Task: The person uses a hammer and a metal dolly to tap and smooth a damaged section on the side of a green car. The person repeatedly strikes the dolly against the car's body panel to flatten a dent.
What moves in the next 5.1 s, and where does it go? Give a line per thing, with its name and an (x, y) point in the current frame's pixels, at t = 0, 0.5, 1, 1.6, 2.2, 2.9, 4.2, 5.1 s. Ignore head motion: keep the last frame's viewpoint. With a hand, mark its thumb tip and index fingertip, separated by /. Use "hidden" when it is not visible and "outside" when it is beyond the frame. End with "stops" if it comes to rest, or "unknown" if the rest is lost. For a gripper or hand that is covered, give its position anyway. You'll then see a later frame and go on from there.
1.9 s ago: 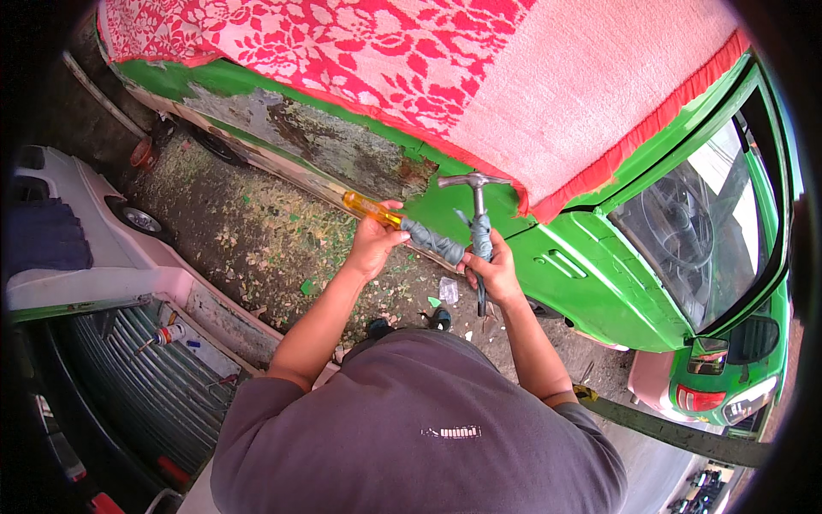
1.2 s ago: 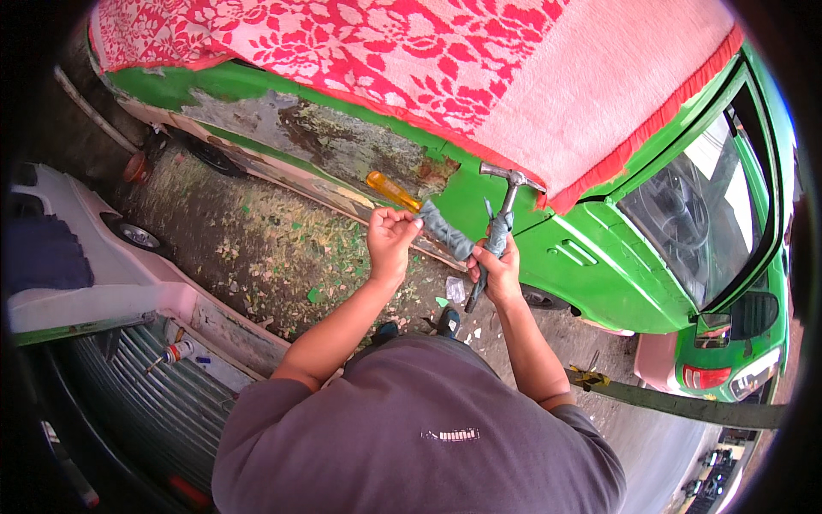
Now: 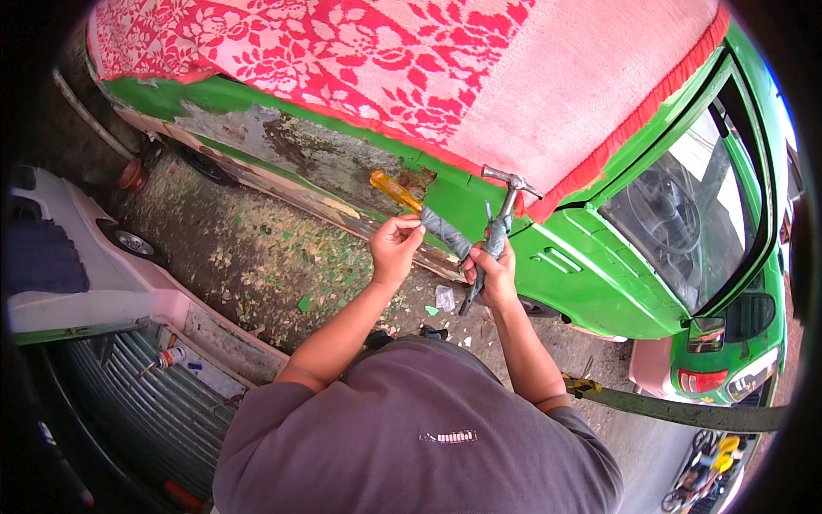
metal hammer with cloth-wrapped handle: (497, 234) (501, 229) (502, 231) (505, 228) (506, 225) (507, 227) (500, 244) (509, 249)
yellow-handled screwdriver wrapped in grey cloth: (429, 218) (425, 219) (427, 218) (428, 213) (434, 210) (429, 224) (435, 239) (437, 243)
left hand: (422, 230)/(416, 225) (415, 222)/(409, 213) (419, 226)/(411, 224) (415, 220)/(406, 211) (429, 206)/(438, 197) (420, 217)/(421, 208) (432, 236)/(432, 223) (434, 234)/(436, 228)
right hand: (472, 251)/(482, 234) (479, 247)/(486, 231) (480, 252)/(485, 232) (482, 252)/(489, 231) (484, 246)/(492, 227) (485, 249)/(491, 228) (485, 264)/(488, 247) (487, 271)/(494, 255)

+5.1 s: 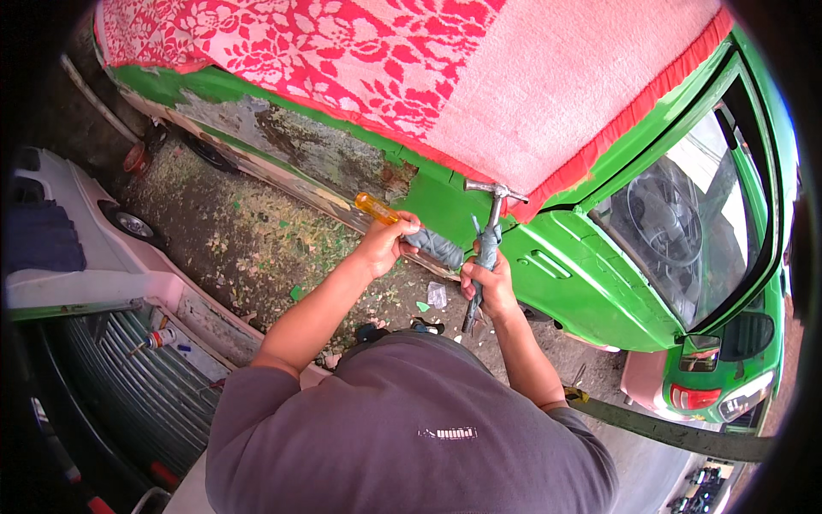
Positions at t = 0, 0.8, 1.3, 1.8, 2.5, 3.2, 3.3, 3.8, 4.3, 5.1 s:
yellow-handled screwdriver wrapped in grey cloth: (415, 235) (425, 240) (401, 242) (400, 235) (408, 242) (411, 250) (408, 250) (402, 251) (409, 243) (405, 234)
left hand: (413, 225)/(416, 219) (428, 255)/(437, 228) (395, 259)/(401, 232) (393, 250)/(399, 227) (405, 252)/(394, 241) (415, 264)/(403, 254) (410, 267)/(399, 253) (397, 265)/(392, 250) (405, 260)/(404, 241) (398, 249)/(405, 226)

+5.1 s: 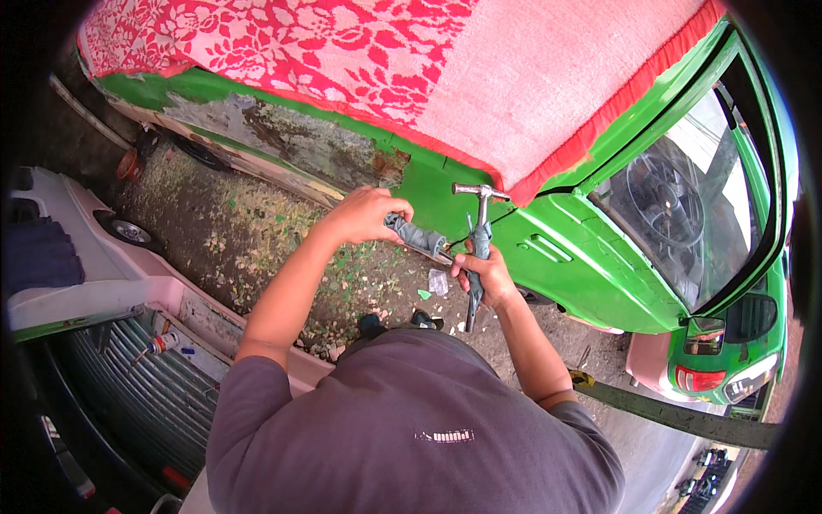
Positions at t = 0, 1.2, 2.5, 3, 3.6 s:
metal hammer with cloth-wrapped handle: (480, 244) (462, 250) (474, 243) stops
left hand: (395, 244)/(401, 219) (402, 221)/(408, 221) (382, 203)/(399, 202) (380, 208)/(391, 201) (390, 213)/(401, 203)
right hand: (456, 257)/(469, 249) (444, 261)/(442, 261) (450, 256)/(452, 260) (455, 256)/(458, 258) (460, 255)/(461, 259)

